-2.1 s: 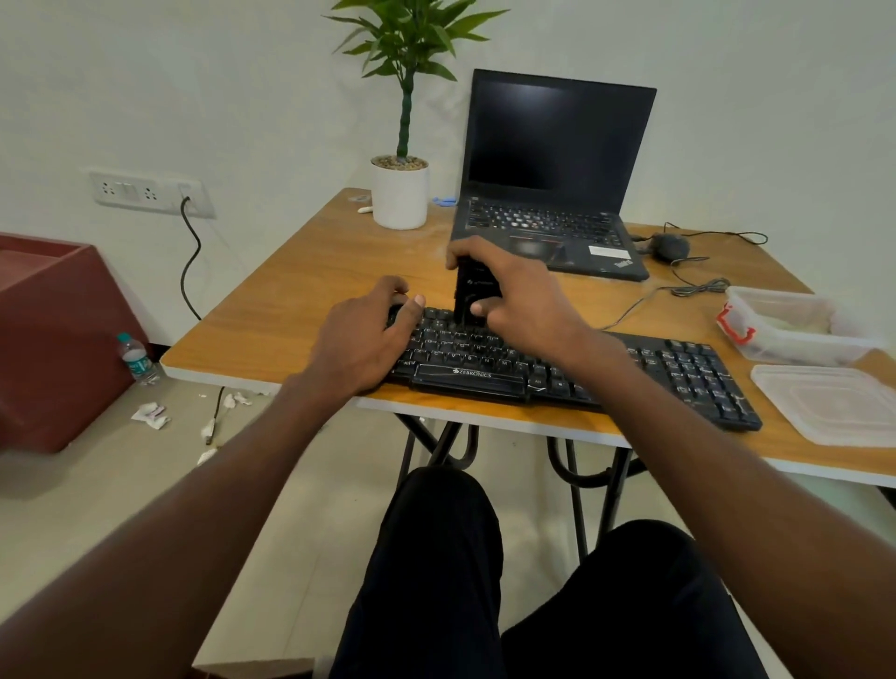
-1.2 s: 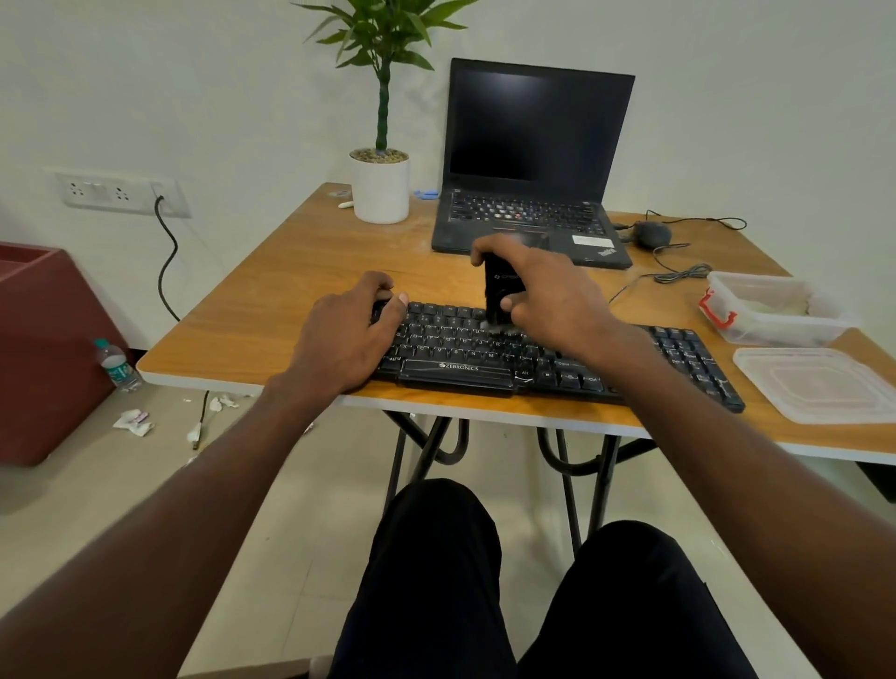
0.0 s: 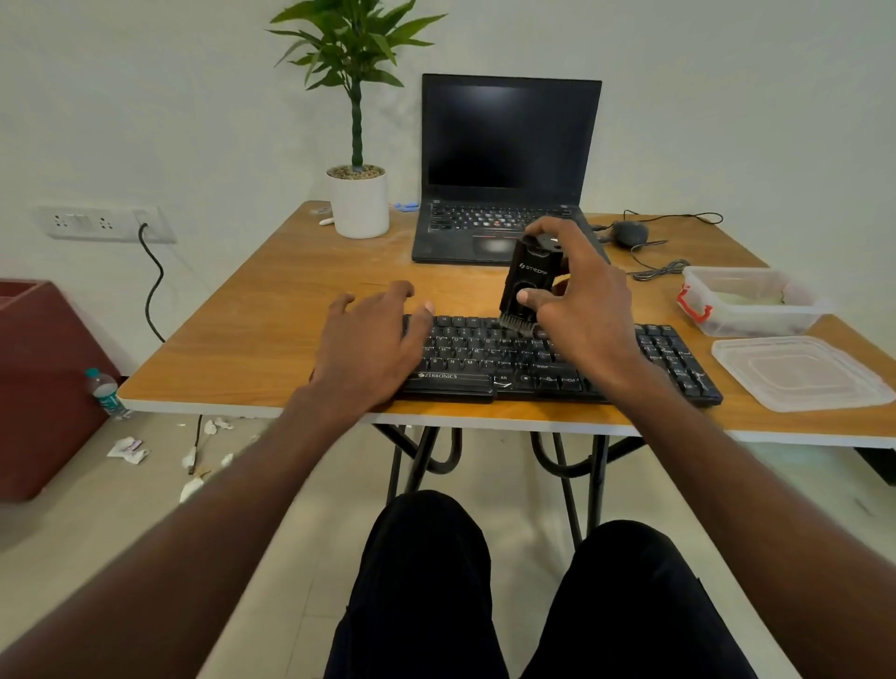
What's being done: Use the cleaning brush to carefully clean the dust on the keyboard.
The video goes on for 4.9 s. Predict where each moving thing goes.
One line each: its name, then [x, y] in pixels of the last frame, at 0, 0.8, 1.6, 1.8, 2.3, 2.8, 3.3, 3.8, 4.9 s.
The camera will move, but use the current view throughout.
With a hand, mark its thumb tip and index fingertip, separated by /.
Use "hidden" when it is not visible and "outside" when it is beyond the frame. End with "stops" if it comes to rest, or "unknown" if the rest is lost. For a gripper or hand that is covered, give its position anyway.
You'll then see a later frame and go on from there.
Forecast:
black cleaning brush: [531, 280] [529, 284] [544, 295] [562, 289] [568, 284] [592, 287] [628, 297] [618, 301] [626, 310]
left hand: [424, 299]/[411, 292] [453, 322]/[444, 328] [470, 332]/[464, 335] [472, 332]/[464, 336] [471, 332]/[463, 338] [473, 332]/[463, 338] [553, 335]/[534, 340] stops
right hand: [522, 295]/[535, 226] [524, 298]/[528, 237] [543, 303]/[532, 237] [562, 299]/[554, 232] [560, 298]/[561, 233] [592, 298]/[575, 234] [625, 310]/[619, 243] [627, 321]/[616, 252] [634, 328]/[632, 260]

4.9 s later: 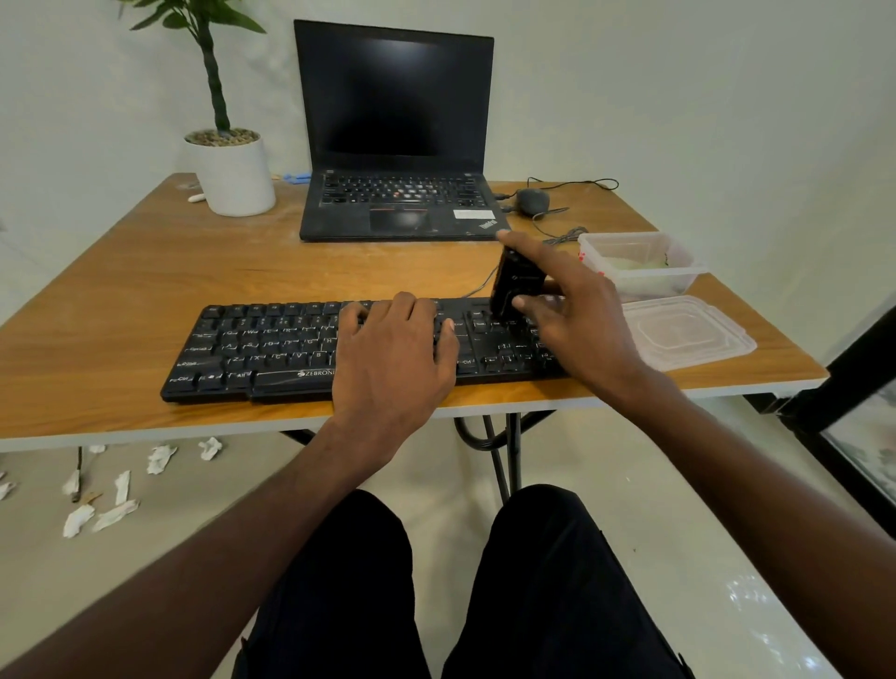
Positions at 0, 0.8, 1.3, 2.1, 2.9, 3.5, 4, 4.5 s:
black cleaning brush: [517, 283] [573, 275] [576, 270] [552, 273] [546, 271] [568, 270] [578, 270] [549, 273]
right hand: [527, 301]/[517, 229] [588, 294]/[573, 223] [588, 299]/[571, 224] [564, 293]/[553, 218] [558, 293]/[545, 223] [579, 286]/[556, 225] [575, 285]/[574, 216] [552, 292]/[552, 222]

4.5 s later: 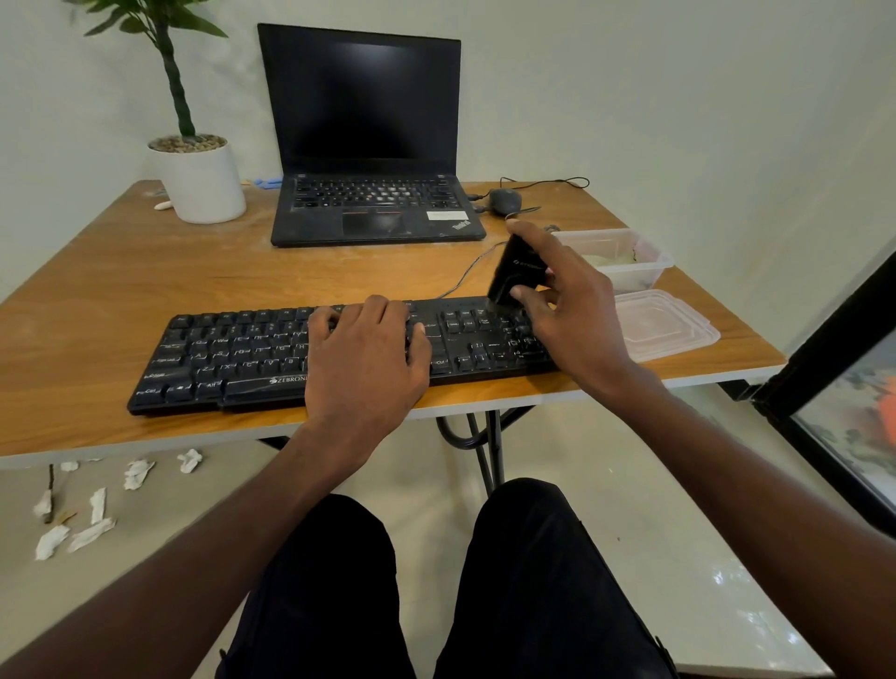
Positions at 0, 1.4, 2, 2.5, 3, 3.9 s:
black cleaning brush: [518, 272] [537, 277] [525, 263] [346, 264] [167, 282] [183, 294]
left hand: [414, 326]/[398, 324] [414, 326]/[398, 325] [411, 314]/[395, 313] [182, 307]/[172, 289] [201, 428]/[177, 286] [200, 425]/[181, 290]
right hand: [522, 291]/[518, 222] [554, 295]/[514, 233] [521, 281]/[520, 206] [340, 268]/[339, 196] [164, 287]/[138, 213] [182, 301]/[123, 245]

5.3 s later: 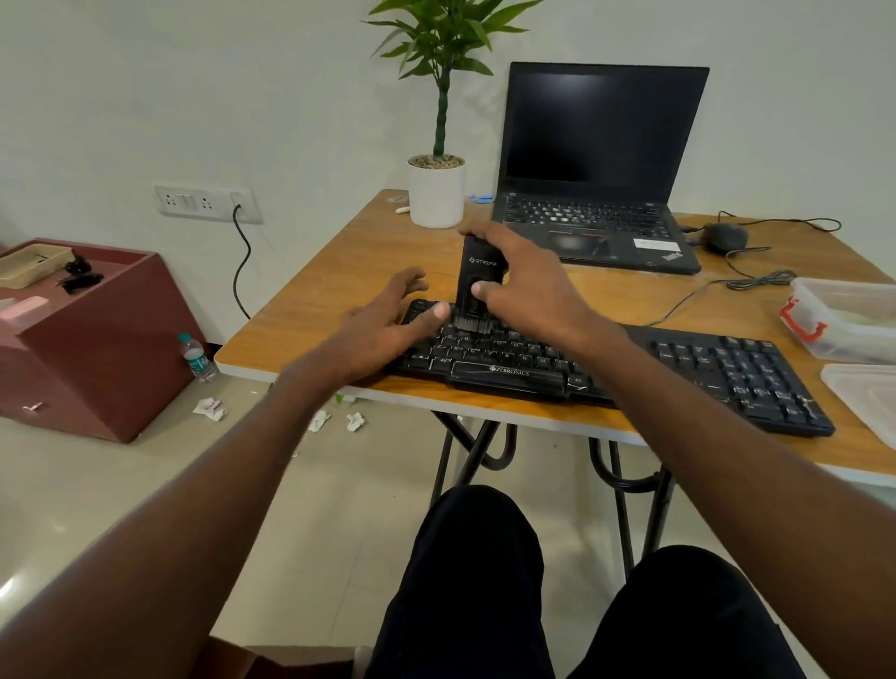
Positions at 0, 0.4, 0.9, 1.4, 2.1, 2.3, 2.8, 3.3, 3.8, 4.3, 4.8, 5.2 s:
black cleaning brush: [480, 281] [489, 288] [536, 298] [518, 294] [563, 288] [578, 301] [613, 304] [646, 305] [645, 305] [673, 310] [662, 316] [672, 328]
left hand: [450, 311]/[428, 278] [434, 303]/[428, 299] [431, 300]/[428, 299] [431, 300]/[429, 300] [496, 309]/[486, 314] [495, 308]/[485, 316] [495, 307]/[488, 317] [535, 334]/[531, 326] stops
right hand: [481, 290]/[467, 225] [498, 302]/[471, 240] [541, 309]/[502, 258] [531, 305]/[494, 250] [562, 300]/[535, 241] [581, 307]/[550, 249] [614, 317]/[592, 241] [650, 309]/[634, 244] [653, 319]/[636, 254] [674, 328]/[660, 262] [661, 329]/[657, 261] [684, 336]/[655, 265]

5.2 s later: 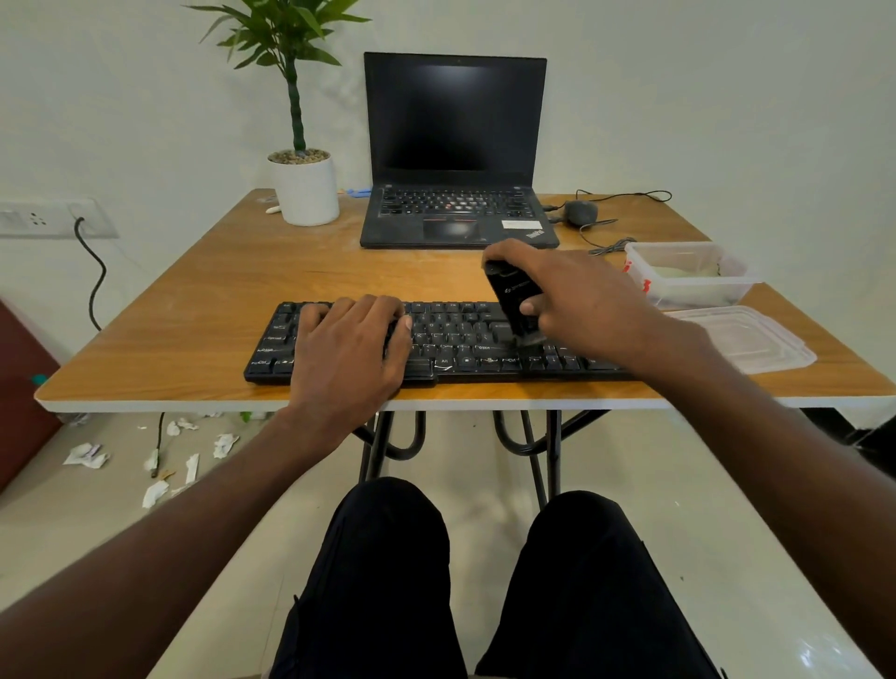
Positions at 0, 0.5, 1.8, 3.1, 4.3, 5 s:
black cleaning brush: [515, 298] [537, 288] [606, 289] [608, 287] [647, 295] [661, 298]
left hand: [402, 321]/[395, 318] [510, 330]/[479, 323] [499, 330]/[472, 325] stops
right hand: [528, 304]/[492, 242] [540, 299]/[529, 228] [627, 309]/[608, 236] [629, 309]/[607, 237] [663, 301]/[630, 248] [674, 303]/[648, 254]

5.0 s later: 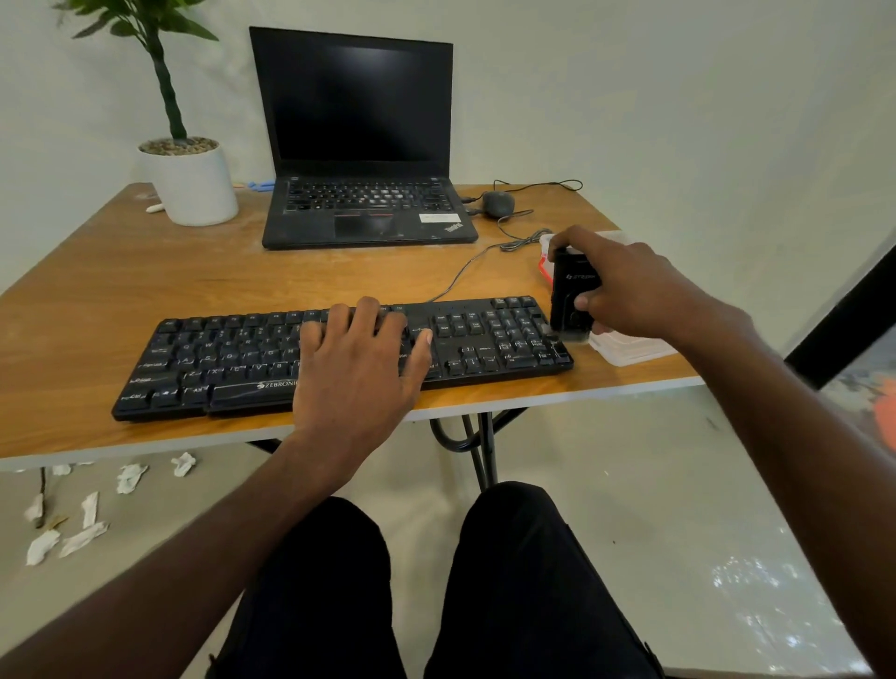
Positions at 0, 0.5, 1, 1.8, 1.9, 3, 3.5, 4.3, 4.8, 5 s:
black cleaning brush: [573, 291] [566, 270] [512, 269] [210, 278] [158, 283] [131, 329] [156, 295] [145, 312] [116, 311] [125, 292]
left hand: [419, 336]/[388, 333] [417, 336]/[387, 333] [407, 326]/[387, 324] [147, 426]/[167, 318] [156, 430]/[169, 318] [168, 426]/[157, 318] stops
right hand: [585, 296]/[558, 248] [578, 286]/[550, 233] [506, 281]/[490, 206] [198, 278]/[169, 207] [155, 282]/[120, 210] [138, 330]/[48, 273] [146, 309]/[66, 253] [115, 319]/[67, 254] [117, 315]/[55, 253] [123, 302]/[54, 241]

